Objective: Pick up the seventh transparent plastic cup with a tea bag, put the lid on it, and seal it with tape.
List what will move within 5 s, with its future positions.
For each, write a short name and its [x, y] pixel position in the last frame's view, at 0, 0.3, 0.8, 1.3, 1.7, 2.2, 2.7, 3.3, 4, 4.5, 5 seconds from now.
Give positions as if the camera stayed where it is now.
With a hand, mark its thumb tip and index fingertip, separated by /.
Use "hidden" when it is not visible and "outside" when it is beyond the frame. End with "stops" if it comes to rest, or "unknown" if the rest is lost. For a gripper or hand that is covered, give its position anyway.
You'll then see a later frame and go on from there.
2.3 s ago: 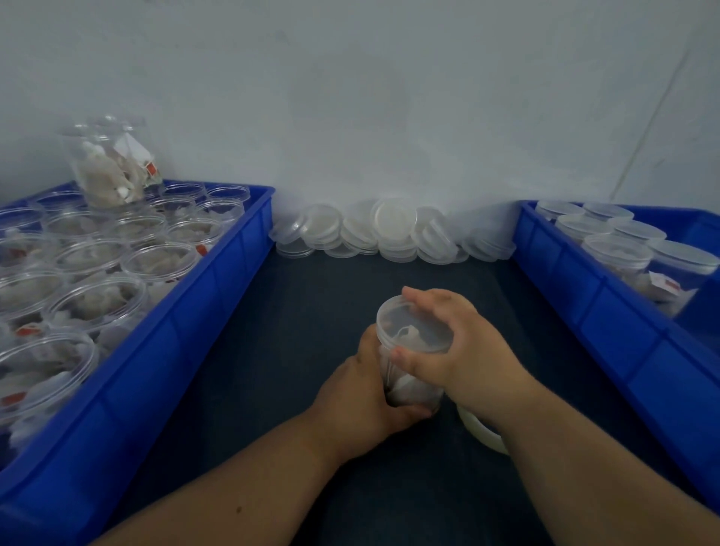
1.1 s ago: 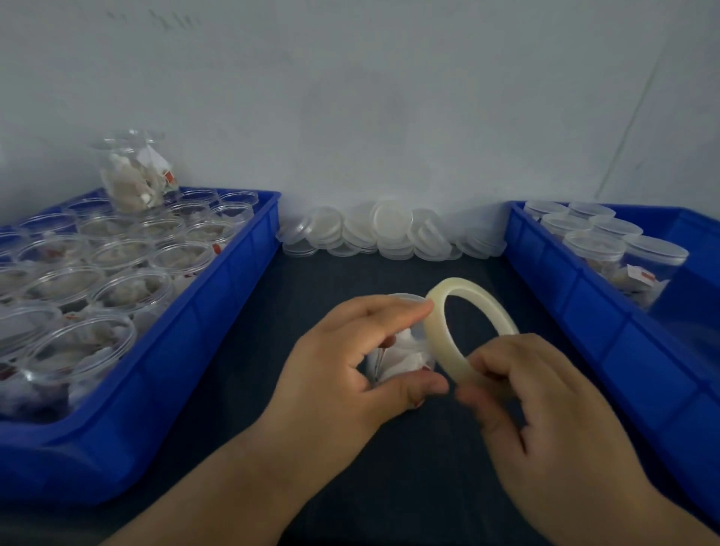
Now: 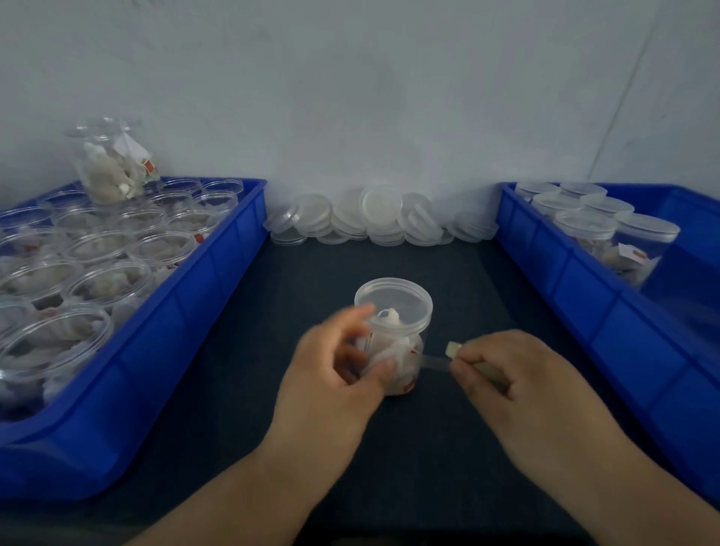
clear plastic cup with tea bags: [394, 351] [397, 348] [387, 371] [390, 419] [393, 436] [384, 449] [405, 467] [418, 459] [411, 445] [431, 461] [422, 443]
translucent round lid: [394, 304] [397, 301] [383, 284] [384, 306] [389, 316] [384, 332] [397, 332] [417, 337] [401, 334] [412, 330] [408, 332]
roll of clear tape: [481, 362] [480, 317] [493, 291] [499, 312] [507, 320] [532, 344] [535, 330] [550, 358] [537, 345] [544, 337] [517, 334]
left hand: [399, 359]/[389, 308] [433, 358]/[378, 238] [425, 352]/[378, 261] [462, 386]/[374, 277] [449, 354]/[377, 281] [411, 339]/[380, 302] [398, 342]/[393, 312] [418, 360]/[405, 299] [395, 353]/[418, 342] [404, 350]/[426, 324] [457, 398]/[406, 296]
right hand: [449, 375]/[449, 383] [450, 337]/[445, 336] [461, 318]/[458, 319] [444, 321]/[459, 337] [444, 328]/[465, 336] [487, 302]/[463, 305] [474, 314]/[469, 283] [489, 334]/[473, 285] [523, 311]/[505, 264] [485, 313]/[475, 260] [454, 324]/[469, 263]

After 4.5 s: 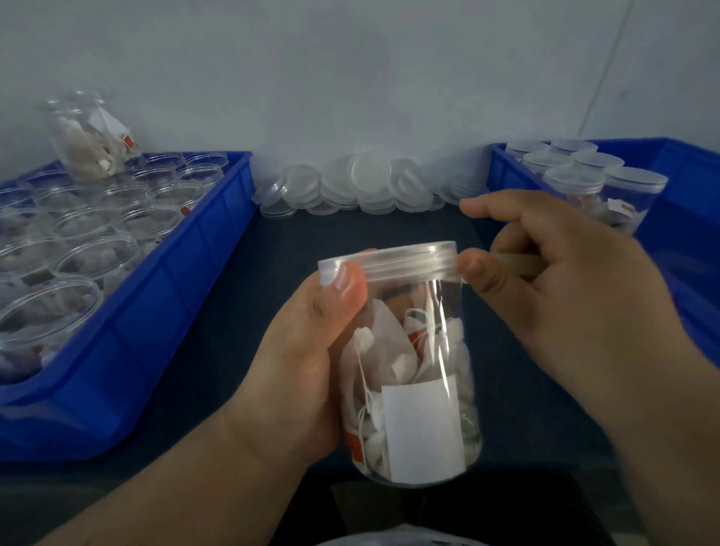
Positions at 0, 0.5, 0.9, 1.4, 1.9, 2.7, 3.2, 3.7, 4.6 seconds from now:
clear plastic cup with tea bags: [405, 377] [396, 365] [383, 365] [398, 377] [386, 366] [393, 386] [382, 367] [379, 383] [381, 372]
translucent round lid: [388, 265] [384, 268] [368, 268] [392, 265] [382, 267] [387, 275] [382, 273] [367, 283] [378, 280]
roll of clear tape: [518, 265] [492, 266] [503, 263] [522, 267] [500, 292] [508, 275] [495, 292] [491, 291] [480, 293]
left hand: [377, 277]/[409, 271] [433, 326]/[388, 244] [382, 293]/[396, 294] [383, 305]/[399, 257] [437, 331]/[428, 260] [376, 292]/[426, 293] [425, 333]/[379, 226] [381, 293]/[399, 290] [425, 335]/[365, 246]
right hand: [460, 245]/[454, 202] [432, 261]/[448, 205] [481, 246]/[465, 192] [466, 267]/[444, 191] [430, 286]/[437, 205] [455, 265]/[438, 207] [426, 291]/[431, 220] [468, 261]/[446, 212] [428, 293]/[428, 243]

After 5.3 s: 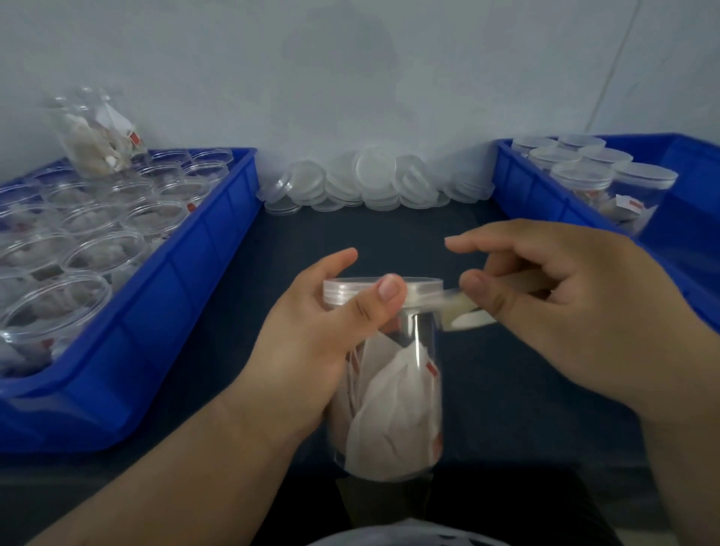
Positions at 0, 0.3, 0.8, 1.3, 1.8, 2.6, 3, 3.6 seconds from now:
clear plastic cup with tea bags: [385, 390] [390, 386] [386, 380] [385, 378] [374, 387] [374, 379] [384, 332] [358, 314]
translucent round lid: [382, 292] [383, 288] [384, 284] [401, 304] [384, 316] [379, 302] [366, 243] [330, 238]
roll of clear tape: [497, 297] [490, 291] [486, 297] [480, 337] [470, 348] [476, 325] [482, 233] [449, 310]
left hand: [412, 298]/[365, 239] [408, 319]/[368, 253] [411, 313]/[373, 246] [428, 325]/[364, 231] [434, 365]/[381, 276] [448, 346]/[381, 286] [413, 279]/[372, 235] [345, 226]/[327, 215]
right hand: [466, 277]/[437, 241] [439, 277]/[425, 241] [438, 280]/[430, 265] [452, 327]/[435, 316] [425, 340]/[412, 335] [433, 324]/[424, 328] [487, 217]/[478, 201] [418, 315]/[426, 254]

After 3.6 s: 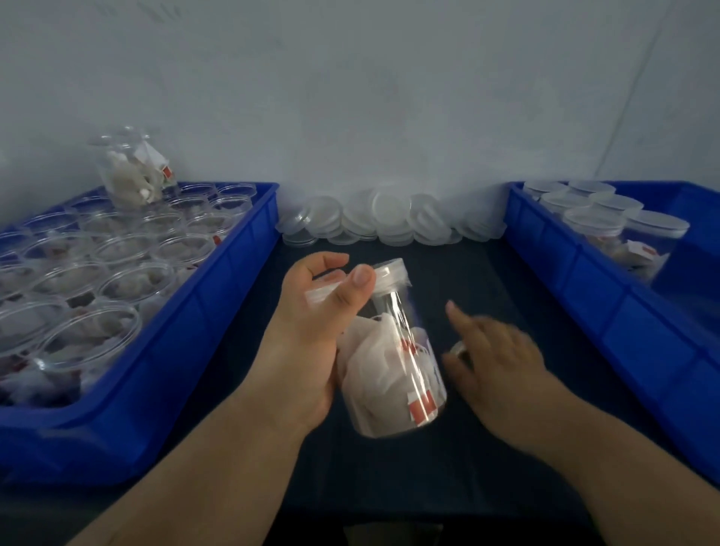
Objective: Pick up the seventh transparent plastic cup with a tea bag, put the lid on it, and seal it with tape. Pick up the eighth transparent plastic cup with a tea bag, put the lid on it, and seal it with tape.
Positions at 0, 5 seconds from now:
clear plastic cup with tea bags: [382, 360] [626, 207]
translucent round lid: [358, 285] [632, 192]
roll of clear tape: [467, 353] [487, 375]
clear plastic cup with tea bags: [127, 173] [387, 307]
left hand: [376, 279]/[353, 260] [408, 310]/[365, 253]
right hand: [436, 357]/[443, 296] [432, 229]/[439, 223]

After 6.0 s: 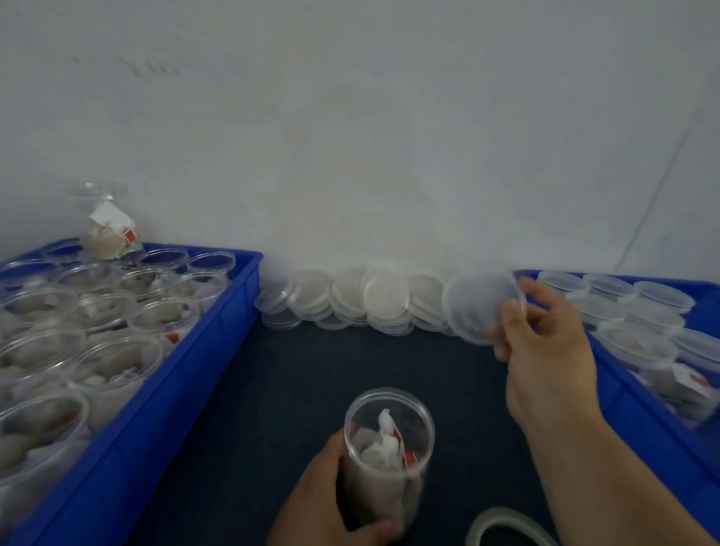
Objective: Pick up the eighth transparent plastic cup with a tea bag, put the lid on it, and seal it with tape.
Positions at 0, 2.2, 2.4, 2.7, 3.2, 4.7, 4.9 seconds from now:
roll of clear tape: [509, 538] [509, 538] [509, 538] [509, 538] [509, 538] outside outside
clear plastic cup with tea bags: [386, 464] hidden hidden hidden hidden outside outside
translucent round lid: [484, 307] hidden hidden hidden hidden outside outside

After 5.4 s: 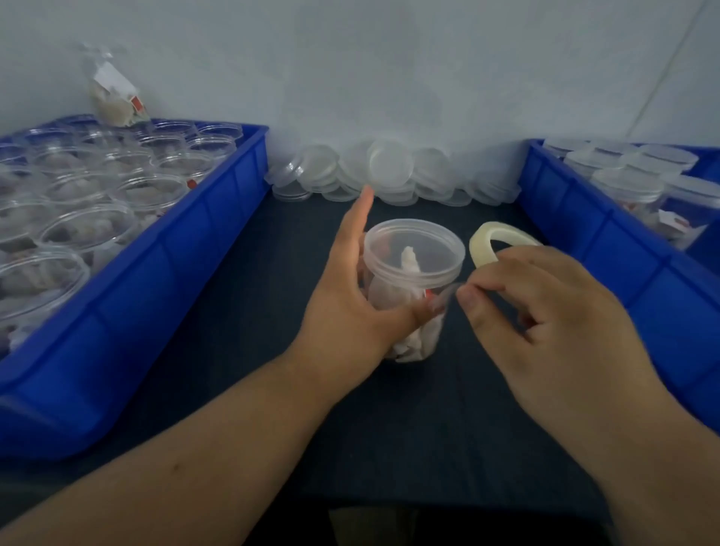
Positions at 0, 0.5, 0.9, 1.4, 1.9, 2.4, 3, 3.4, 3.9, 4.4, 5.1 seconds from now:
roll of clear tape: [509, 254] [530, 254] [546, 256] [549, 260] [575, 286] [576, 287] [571, 324] [546, 312] [559, 291] [562, 296] [548, 311]
clear plastic cup with tea bags: [408, 302] [425, 351] [434, 375] [444, 402] [435, 414] [443, 423] [450, 423] [437, 406] [431, 416] [453, 412] [418, 442]
translucent round lid: [413, 250] [425, 257] [431, 265] [443, 280] [436, 293] [434, 281] [465, 300] [441, 290] [425, 284] [445, 281] [418, 305]
left hand: [453, 302]/[383, 188] [487, 329]/[411, 238] [506, 345]/[415, 239] [526, 349]/[424, 244] [449, 316]/[412, 265] [430, 302]/[414, 282] [468, 345]/[432, 272] [504, 370]/[403, 244] [432, 286]/[455, 297] [441, 311]/[427, 278] [404, 281]/[461, 310]
right hand: [463, 293]/[458, 292] [483, 293]/[495, 313] [506, 286]/[519, 315] [499, 304]/[520, 324] [582, 263]/[516, 220] [521, 279]/[519, 238] [540, 318]/[501, 268] [516, 317]/[491, 234] [538, 287]/[519, 207] [527, 277]/[510, 211] [585, 299]/[547, 194]

